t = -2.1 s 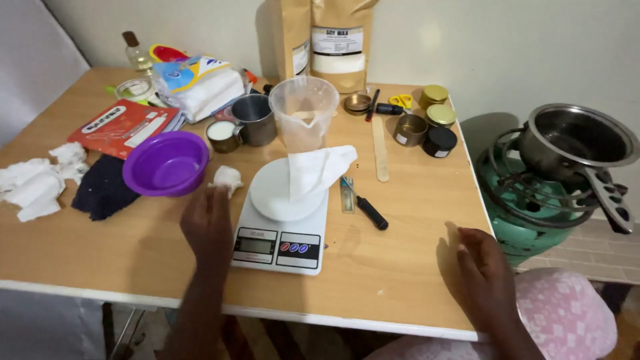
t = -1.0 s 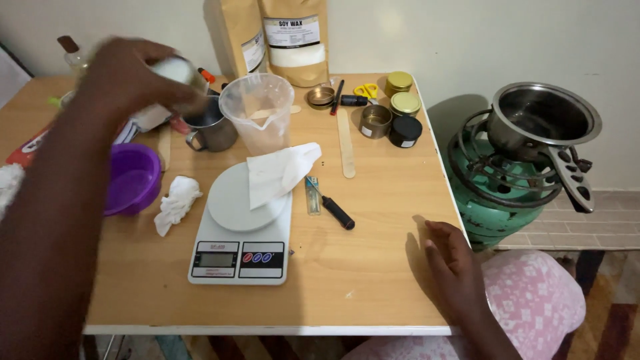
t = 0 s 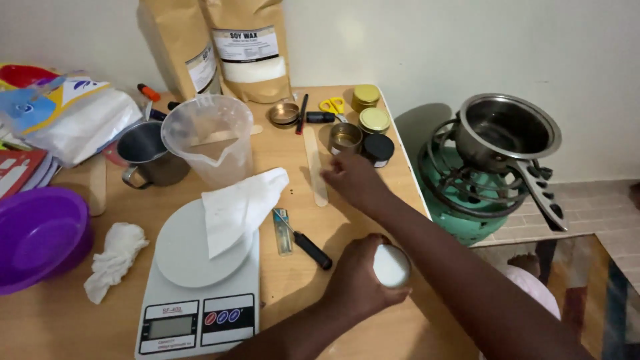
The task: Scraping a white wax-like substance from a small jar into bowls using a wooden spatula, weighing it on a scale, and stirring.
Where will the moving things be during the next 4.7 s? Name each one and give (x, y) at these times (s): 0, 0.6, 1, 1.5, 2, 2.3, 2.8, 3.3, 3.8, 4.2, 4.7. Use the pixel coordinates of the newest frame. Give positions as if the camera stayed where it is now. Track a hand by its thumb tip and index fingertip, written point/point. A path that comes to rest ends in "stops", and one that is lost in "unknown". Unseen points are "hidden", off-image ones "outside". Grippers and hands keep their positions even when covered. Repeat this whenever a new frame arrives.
wooden spatula: (315, 166) (316, 185) (441, 186) (444, 210) (444, 214) (425, 202) (412, 205) (416, 201) (424, 186) (403, 217) (394, 231)
left hand: (408, 291)/(390, 250) (403, 291)/(388, 258) (415, 328)/(385, 238) (398, 287)/(374, 233) (401, 301)/(394, 241) (407, 294)/(392, 255) (386, 236)/(390, 245) (391, 241)/(394, 257) (380, 240)/(381, 243) outside outside
right hand: (324, 172)/(343, 177) (314, 184)/(331, 187) (437, 197)/(440, 176) (453, 201)/(441, 191) (475, 174)/(450, 181) (419, 202)/(406, 195) (438, 204)/(393, 186) (425, 208)/(418, 199) (424, 199)/(410, 189) (404, 229)/(387, 217) (393, 243)/(378, 234)

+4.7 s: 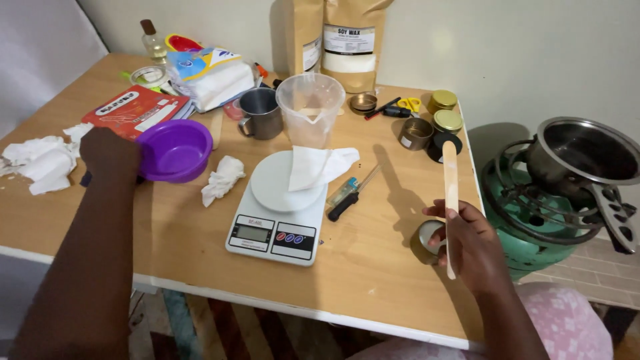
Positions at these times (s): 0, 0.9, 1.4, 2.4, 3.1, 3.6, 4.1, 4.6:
wooden spatula: (451, 208) (445, 209) (482, 220) (538, 235) (528, 204) (514, 184) (515, 200) (508, 199)
small purple bowl: (174, 149) (195, 143) (243, 142) (441, 177) stops
large purple bowl: (174, 156) (196, 153) stops
left hand: (129, 147)/(114, 146) (164, 141)/(158, 140) (192, 138)/(205, 142) (453, 228)/(419, 232) (445, 240)/(414, 233) (445, 237)/(416, 229) (448, 235)/(416, 229) (451, 258)/(441, 224)
right hand: (450, 210)/(437, 204) (443, 212)/(430, 208) (487, 244)/(470, 214) (595, 236)/(600, 247) (587, 186)/(560, 182) (557, 158)/(527, 165) (558, 178)/(529, 178) (547, 178)/(519, 181)

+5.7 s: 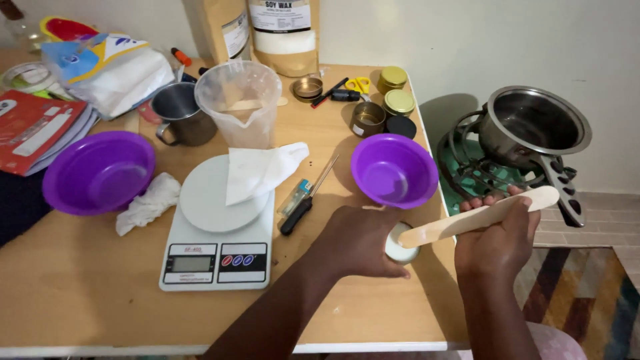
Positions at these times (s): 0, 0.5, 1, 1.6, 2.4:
small metal jar of white wax: (401, 244) (363, 240) (327, 218) (330, 209) (330, 206)
wooden spatula: (478, 217) (457, 224) (387, 221) (409, 270) (373, 270)
left hand: (404, 276)/(400, 224) (376, 264)/(361, 224) (354, 235)/(317, 202) (335, 229)/(313, 192) (271, 342)/(257, 337)
right hand: (525, 200)/(513, 193) (490, 221)/(499, 215) (420, 217)/(428, 210) (454, 285)/(448, 277) (394, 320)/(385, 290)

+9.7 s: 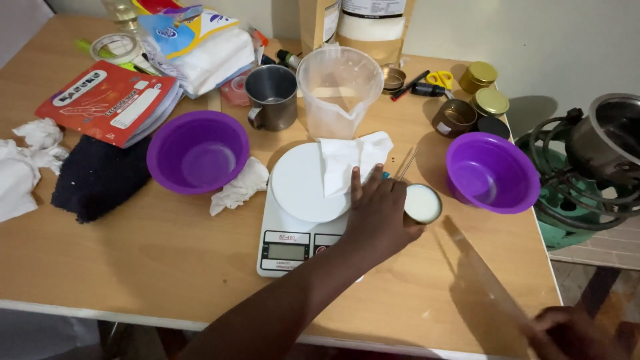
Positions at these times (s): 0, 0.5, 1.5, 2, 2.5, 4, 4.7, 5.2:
small metal jar of white wax: (421, 205) (425, 211) (427, 224) (429, 231) stops
wooden spatula: (492, 285) (493, 259) (497, 182) (498, 187) (467, 196) (502, 183) (500, 185) (494, 184)
flat white paper towel: (352, 160) (352, 160) (352, 160) (352, 160) (362, 157) (311, 167) stops
left hand: (422, 227)/(405, 188) (432, 235)/(411, 190) (434, 252)/(416, 212) (403, 268)/(410, 200) (371, 192)/(385, 179) (442, 265)/(437, 214) (435, 265)/(428, 220) (435, 265)/(429, 219)

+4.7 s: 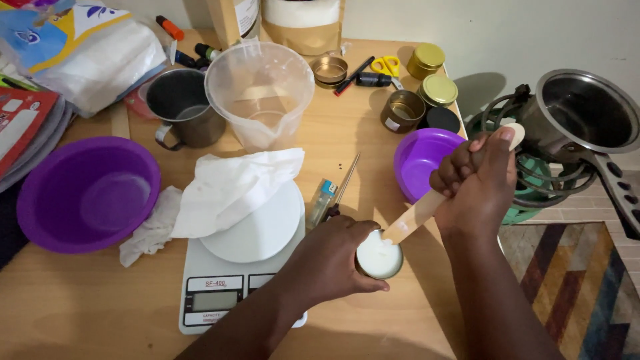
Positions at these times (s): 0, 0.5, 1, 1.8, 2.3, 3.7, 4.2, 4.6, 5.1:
wooden spatula: (450, 187) (445, 186) (442, 188) (437, 188) (430, 189) (444, 190) (449, 194) (457, 193) (454, 191)
left hand: (386, 292)/(377, 239) (386, 293)/(378, 237) (386, 295)/(378, 237) (387, 294)/(376, 241) (387, 295)/(378, 241) (382, 296)/(387, 222) (378, 295)/(386, 222) (377, 300)/(382, 228) (378, 291)/(381, 228)
right hand: (509, 129)/(475, 154) (503, 128)/(470, 152) (496, 129)/(468, 152) (486, 129)/(459, 151) (476, 132)/(449, 153) (506, 139)/(469, 153) (513, 139)/(478, 151) (523, 138)/(483, 158) (512, 136)/(477, 156)

